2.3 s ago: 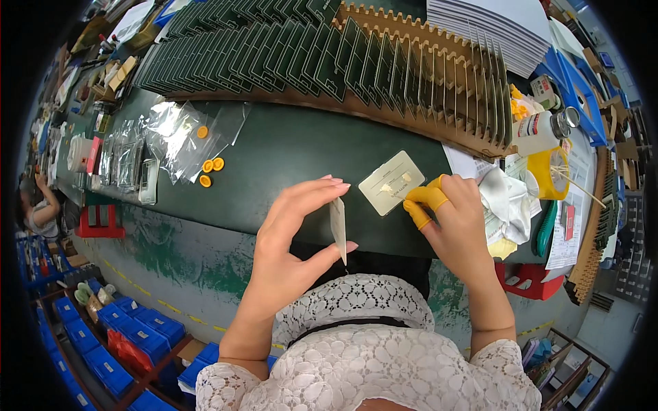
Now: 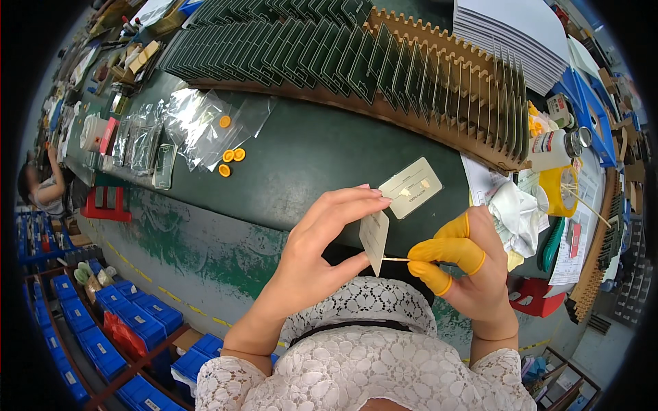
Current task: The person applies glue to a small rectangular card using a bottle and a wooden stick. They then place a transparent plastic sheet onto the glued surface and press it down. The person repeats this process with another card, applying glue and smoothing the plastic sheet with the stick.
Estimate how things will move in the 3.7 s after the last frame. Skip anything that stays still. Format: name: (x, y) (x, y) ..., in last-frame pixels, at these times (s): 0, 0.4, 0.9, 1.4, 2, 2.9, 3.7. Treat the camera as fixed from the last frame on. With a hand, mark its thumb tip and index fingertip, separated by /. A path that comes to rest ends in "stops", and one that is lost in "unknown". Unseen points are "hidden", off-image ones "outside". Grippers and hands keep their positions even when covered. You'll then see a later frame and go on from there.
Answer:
small pale rectangular card: hidden (375, 239) (375, 240) (376, 240) (376, 240) (376, 241) (359, 222)
thin wooden stick: (399, 260) (404, 250) (402, 255) (403, 253) (405, 249) (402, 253) (414, 198)
right hand: (410, 269)/(422, 248) (412, 261)/(427, 239) (411, 264)/(426, 243) (412, 263)/(426, 242) (414, 261)/(428, 239) (415, 261)/(429, 242) (428, 215)/(435, 201)

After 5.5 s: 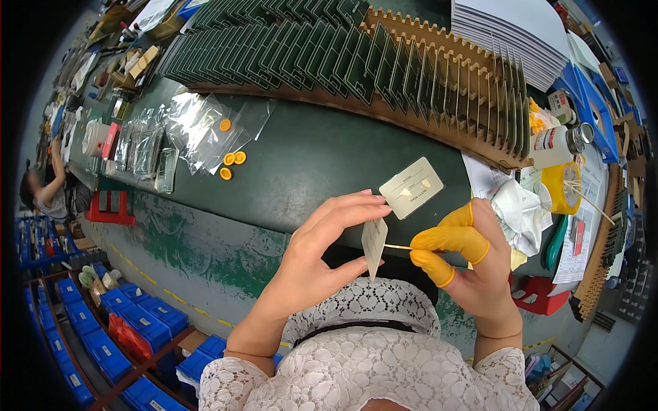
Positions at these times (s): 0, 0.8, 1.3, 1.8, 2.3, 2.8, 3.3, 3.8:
small pale rectangular card: hidden hidden (375, 245) (375, 244) (376, 243) (367, 233) (371, 235) (375, 243)
thin wooden stick: (401, 248) (405, 239) (402, 246) (404, 243) (408, 237) (420, 200) (419, 201) (405, 242)
right hand: (412, 260)/(423, 240) (414, 255)/(428, 230) (413, 259)/(426, 237) (415, 256)/(428, 235) (418, 250)/(432, 229) (434, 215)/(443, 204) (429, 217)/(438, 204) (415, 256)/(429, 234)

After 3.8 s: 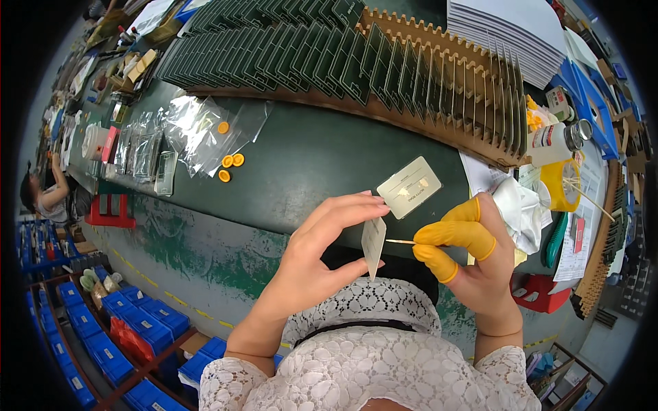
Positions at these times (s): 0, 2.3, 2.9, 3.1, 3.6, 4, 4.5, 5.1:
small pale rectangular card: (373, 244) (373, 244) (373, 244) (373, 244) (373, 245) (362, 235) (364, 234) (373, 245)
thin wooden stick: (402, 241) (402, 238) (401, 239) (404, 238) (402, 241) (424, 197) (414, 198) (407, 243)
right hand: (413, 256)/(426, 233) (413, 255)/(425, 230) (413, 255)/(425, 231) (414, 255)/(426, 230) (414, 253)/(428, 231) (433, 209)/(443, 197) (426, 209)/(434, 200) (417, 257)/(430, 234)

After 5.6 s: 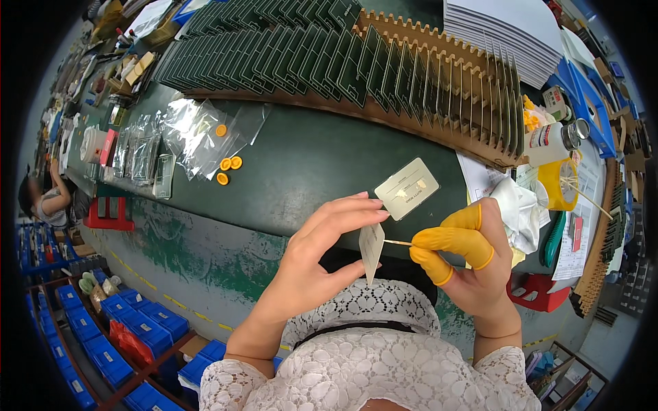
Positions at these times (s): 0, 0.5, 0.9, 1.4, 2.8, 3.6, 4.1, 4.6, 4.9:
thin wooden stick: (400, 242) (402, 242) (399, 247) (400, 244) (398, 243) (399, 244) (404, 256) stops

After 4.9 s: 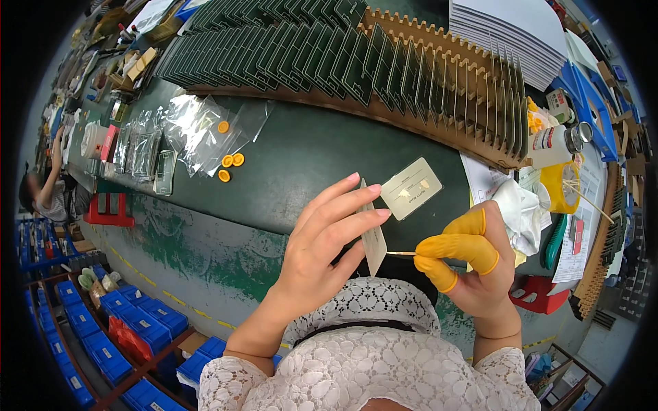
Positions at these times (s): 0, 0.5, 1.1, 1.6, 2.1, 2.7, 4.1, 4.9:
thin wooden stick: (403, 254) (404, 257) (398, 269) (397, 267) (398, 266) (402, 271) (402, 281) (405, 276)
right hand: (411, 263)/(429, 242) (412, 266)/(427, 246) (407, 277)/(421, 257) (405, 275)/(420, 256) (406, 274)/(421, 254) (408, 279)/(425, 259) (407, 290)/(424, 267) (409, 281)/(426, 261)

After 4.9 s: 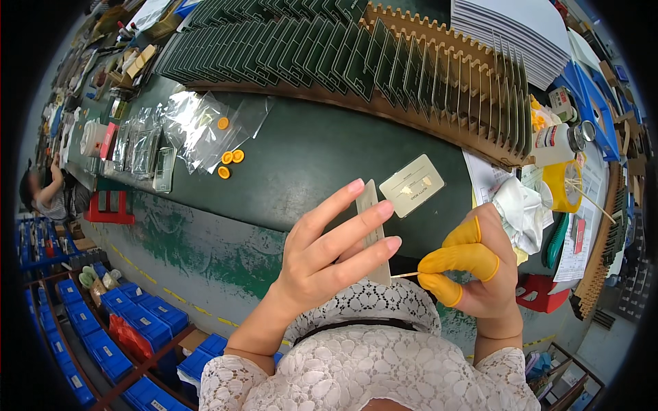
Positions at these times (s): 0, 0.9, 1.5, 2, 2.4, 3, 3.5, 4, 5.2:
small pale rectangular card: (373, 234) (362, 219) (361, 224) (365, 235) (367, 236) (367, 236) (368, 236) (367, 236) (357, 240)
thin wooden stick: (407, 274) (420, 198) (420, 212) (400, 276) (397, 276) (398, 279) (399, 277) (399, 280) (413, 292)
left hand: (371, 233)/(393, 237) (362, 227)/(374, 219) (360, 222)/(372, 224) (367, 232)/(377, 235) (369, 231)/(380, 234) (369, 230)/(379, 235) (370, 231)/(382, 235) (370, 230)/(382, 235) (353, 226)/(371, 258)
right hand: (412, 280)/(429, 260) (432, 214)/(441, 200) (427, 226)/(441, 210) (408, 283)/(422, 260) (408, 281)/(419, 263) (409, 286)/(418, 266) (409, 283)/(420, 263) (409, 285)/(420, 265) (417, 296)/(433, 274)

